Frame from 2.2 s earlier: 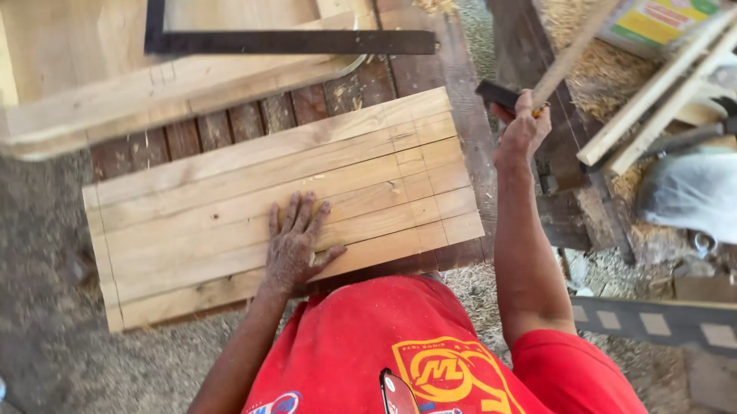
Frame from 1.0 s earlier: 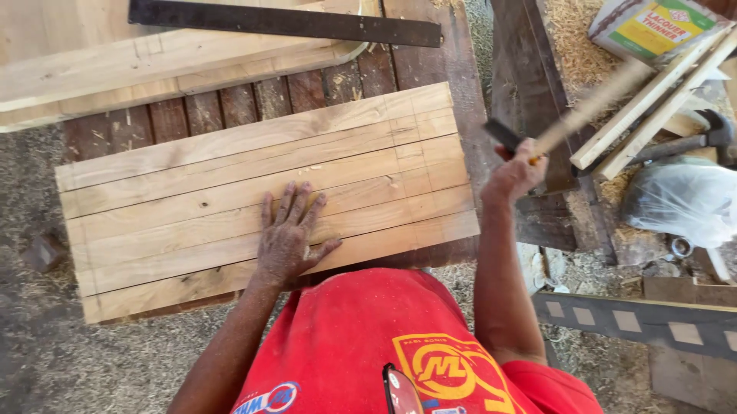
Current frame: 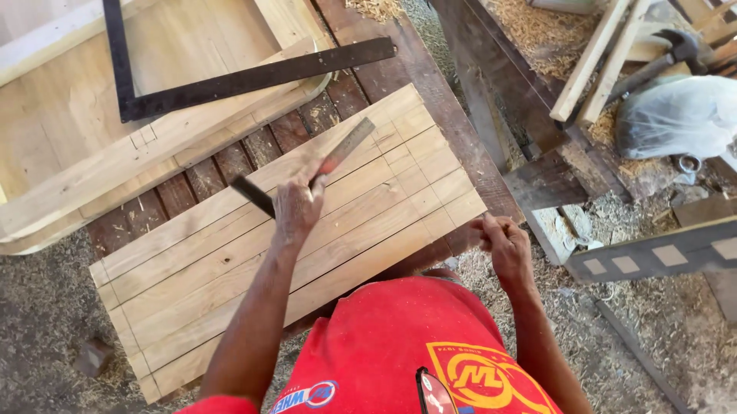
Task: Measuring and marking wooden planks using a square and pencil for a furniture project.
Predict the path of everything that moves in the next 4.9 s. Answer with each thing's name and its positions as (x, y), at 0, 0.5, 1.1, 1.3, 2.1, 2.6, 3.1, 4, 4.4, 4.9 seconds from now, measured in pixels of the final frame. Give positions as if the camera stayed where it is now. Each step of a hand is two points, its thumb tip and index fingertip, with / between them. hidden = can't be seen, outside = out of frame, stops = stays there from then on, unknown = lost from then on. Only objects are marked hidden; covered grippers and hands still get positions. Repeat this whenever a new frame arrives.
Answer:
small try square with black handle: (320, 173) (306, 139) (317, 137) (316, 136) (314, 138) (316, 134) (372, 206) (355, 162) (377, 148) (378, 148)
yellow pencil: (482, 172) (462, 199) (411, 125) (392, 119) (390, 117) (411, 113) (430, 254) (414, 221) (507, 222) (454, 173)
left hand: (327, 175)/(321, 152) (328, 139)/(331, 119) (332, 138)/(332, 119) (331, 140)/(330, 118) (329, 138)/(330, 119) (330, 140)/(329, 120) (365, 187)/(366, 195) (326, 147)/(329, 128) (349, 117)/(351, 100) (352, 118)/(351, 97)
right hand: (491, 215)/(475, 225) (443, 194)/(437, 193) (396, 124)/(398, 123) (383, 116)/(383, 115) (378, 116)/(379, 116) (391, 111)/(396, 117) (412, 250)/(406, 246) (401, 231)/(402, 225) (492, 207)/(472, 218) (432, 161)/(424, 166)

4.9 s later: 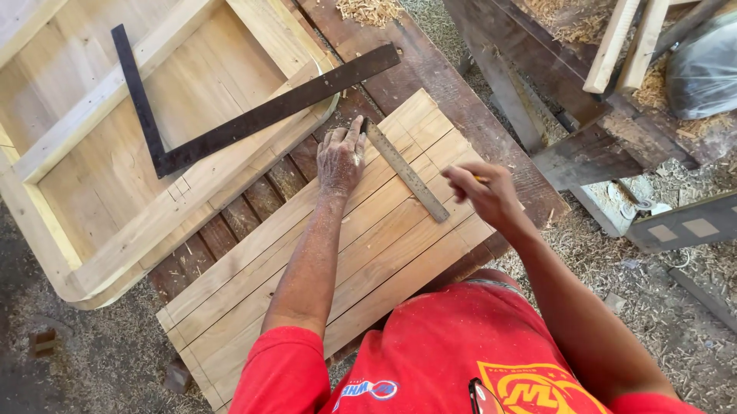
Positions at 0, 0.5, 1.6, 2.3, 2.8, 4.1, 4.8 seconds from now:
small try square with black handle: (395, 161) (397, 163) (398, 171) (396, 158) (317, 137) (442, 226) (444, 223)
yellow pencil: (478, 178) (393, 121) (402, 146) (454, 200) (525, 244) (489, 267) (493, 263)
left hand: (363, 136)/(359, 116) (380, 156)/(357, 117) (388, 160)/(355, 116) (394, 158)/(358, 113) (296, 155)/(279, 155) (448, 298)/(449, 241) (450, 295)/(451, 240)
right hand: (452, 170)/(445, 175) (380, 120)/(379, 118) (393, 142)/(389, 137) (446, 202)/(442, 200) (502, 234)/(488, 238) (469, 263)/(464, 257) (474, 260)/(467, 258)

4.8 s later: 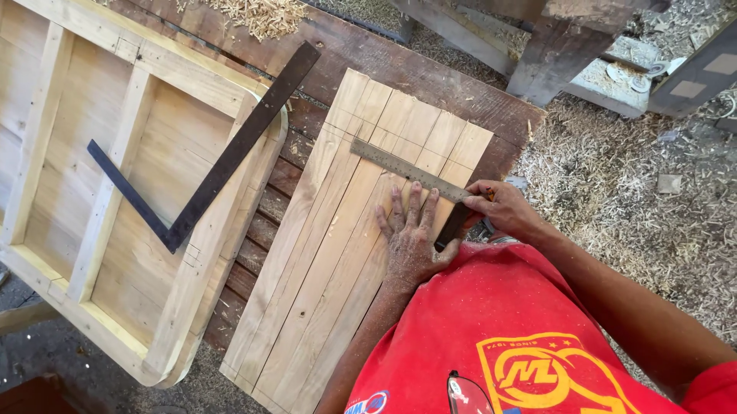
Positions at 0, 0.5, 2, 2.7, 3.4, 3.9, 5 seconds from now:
small try square with black handle: (423, 177) (422, 173) (386, 196) (258, 333) (257, 332) (259, 332) (250, 389)
yellow pencil: (488, 193) (449, 163) (550, 173) (444, 117) (392, 118) (394, 94) outside
left hand: (456, 241)/(432, 190) (457, 240)/(432, 186) (396, 255)/(386, 236) (303, 328)/(290, 341) (305, 330)/(292, 340) (306, 333)/(293, 342) (279, 380)/(271, 386)
right hand: (468, 199)/(462, 200) (444, 137)/(441, 162) (521, 180)/(524, 181) (426, 125)/(425, 124) (380, 134)/(381, 130) (382, 109)/(385, 109) (388, 7)/(390, 10)

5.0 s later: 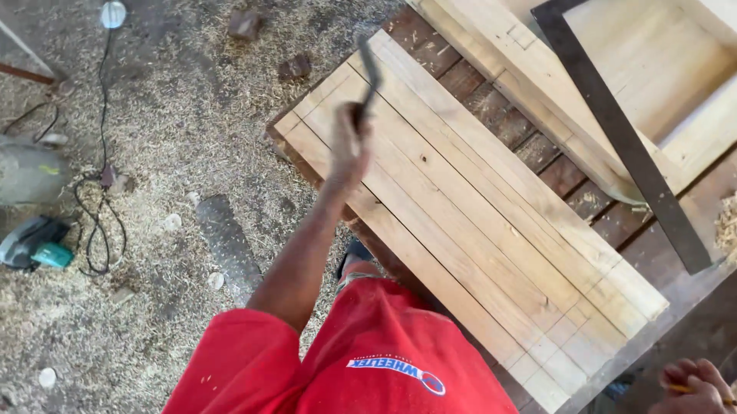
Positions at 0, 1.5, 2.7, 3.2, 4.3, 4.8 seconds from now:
small try square with black handle: (372, 83) (301, 85) (325, 100) (314, 94) stops
yellow pencil: (691, 391) hidden (428, 92) (347, 64) (309, 74) (307, 72)
pale wooden plank with a dark knot: (474, 210) (472, 243) (391, 173) stops
left hand: (371, 120)/(364, 106) (316, 106)/(313, 90) (310, 134)/(314, 140) (304, 127)/(307, 135) (311, 125)/(308, 135) (313, 128)/(309, 135)
right hand: (692, 348)/(686, 347) (662, 329)/(637, 326) (423, 82)/(414, 96) (337, 76)/(340, 74) (298, 91)/(304, 86) (298, 93)/(302, 87)

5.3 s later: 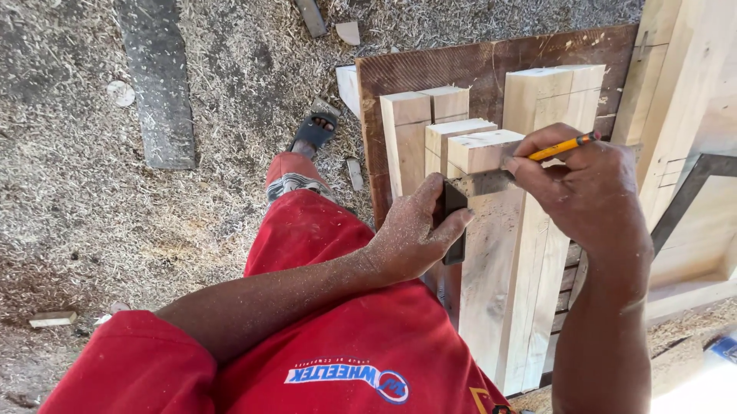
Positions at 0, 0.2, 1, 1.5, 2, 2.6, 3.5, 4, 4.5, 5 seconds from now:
small try square with black handle: (493, 181) (490, 184) (492, 183) (487, 190) (435, 5) (503, 115) (529, 132) (549, 170) (480, 232) (478, 213)
yellow pencil: (555, 149) (528, 157) (543, 149) (583, 174) (515, 327) (477, 413) (486, 399) (586, 397) (556, 283) (546, 260)
pale wooden plank with a dark knot: (486, 270) (486, 270) (486, 270) (486, 270) (486, 270) (475, 311) (473, 298) (463, 305) stops
left hand: (467, 216)/(450, 200) (467, 218)/(448, 203) (468, 217)/(450, 204) (462, 224)/(447, 209) (424, 49)/(425, 55) (457, 180)/(446, 154) (522, 185)/(500, 162) (535, 227)/(552, 165) (508, 333)/(515, 298) (437, 230)/(420, 230)
right hand: (513, 162)/(521, 154) (492, 167)/(498, 163) (503, 160)/(510, 154) (541, 178)/(544, 170) (480, 377)/(505, 364) (452, 407)/(483, 376) (460, 388)/(488, 363) (572, 352)/(576, 352) (535, 264)/(539, 246) (517, 236)/(524, 221)

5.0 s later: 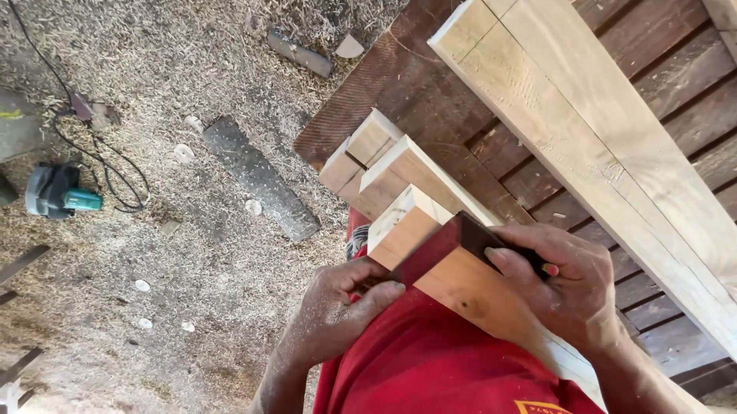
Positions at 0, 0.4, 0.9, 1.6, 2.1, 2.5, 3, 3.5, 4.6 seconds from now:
small try square with black handle: (440, 246) (441, 246) (437, 243) (438, 241) (411, 262) (406, 260) (233, 185) (421, 155) (455, 23)
yellow pencil: (550, 269) (547, 264) (549, 262) (619, 240) (418, 232) (406, 218) outside hidden hidden
pale wooden plank with a dark knot: (512, 316) (512, 316) (512, 316) (512, 316) (512, 316) (512, 316) (512, 316) (574, 335) (664, 183)
left hand: (397, 290)/(395, 287) (398, 289)/(397, 290) (394, 282)/(399, 289) (395, 281)/(400, 291) (393, 283)/(398, 287) (395, 279)/(400, 291) (263, 256)/(271, 242) (387, 201)/(378, 202) (455, 65)/(468, 44)
right hand: (496, 254)/(501, 229) (500, 247)/(506, 225) (495, 243)/(501, 224) (581, 223)/(566, 223) (388, 255)/(402, 248) (386, 241)/(412, 235) outside outside outside

